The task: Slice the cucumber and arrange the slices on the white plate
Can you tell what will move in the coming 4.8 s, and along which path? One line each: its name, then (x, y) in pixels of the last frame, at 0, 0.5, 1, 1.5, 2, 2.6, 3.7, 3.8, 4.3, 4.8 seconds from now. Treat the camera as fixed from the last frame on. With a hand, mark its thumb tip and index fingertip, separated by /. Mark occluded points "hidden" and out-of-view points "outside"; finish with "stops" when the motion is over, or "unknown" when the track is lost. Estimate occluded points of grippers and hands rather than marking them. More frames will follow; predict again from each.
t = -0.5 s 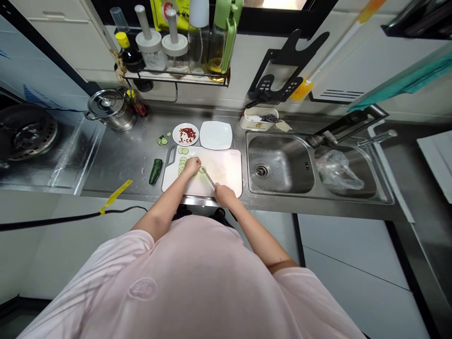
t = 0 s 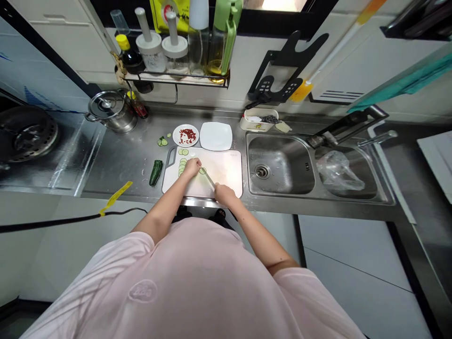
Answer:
kitchen knife: (212, 183) (214, 185) (212, 182) (211, 183) (214, 186) (227, 179) (230, 173) stops
round cucumber slice: (203, 171) (203, 171) (203, 171) (203, 171) (203, 171) (203, 172) (185, 180) stops
left hand: (199, 167)/(201, 166) (199, 166)/(202, 166) (199, 167)/(202, 166) (199, 166)/(201, 166) (199, 167)/(202, 165) (201, 170)/(203, 169) (184, 181)/(184, 179) (182, 179)/(182, 178) (180, 179)/(181, 176) (181, 174)/(181, 171)
right hand: (217, 192)/(216, 190) (220, 196)/(219, 195) (217, 192)/(216, 190) (217, 192)/(216, 190) (221, 199)/(219, 196) (228, 187)/(230, 189) (231, 180)/(232, 181) stops

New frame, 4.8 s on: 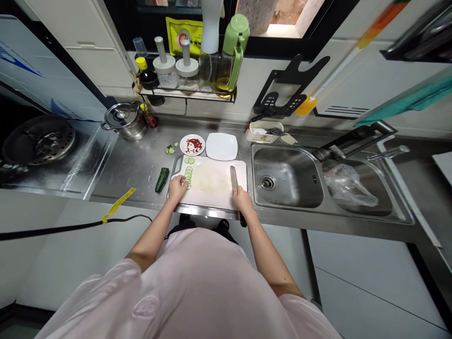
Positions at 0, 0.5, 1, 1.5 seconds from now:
round cucumber slice: (191, 160) (191, 160) (194, 162) (210, 177)
left hand: (186, 182)/(186, 179) (191, 162)/(189, 158) (192, 162)/(193, 159) (208, 176)/(210, 175)

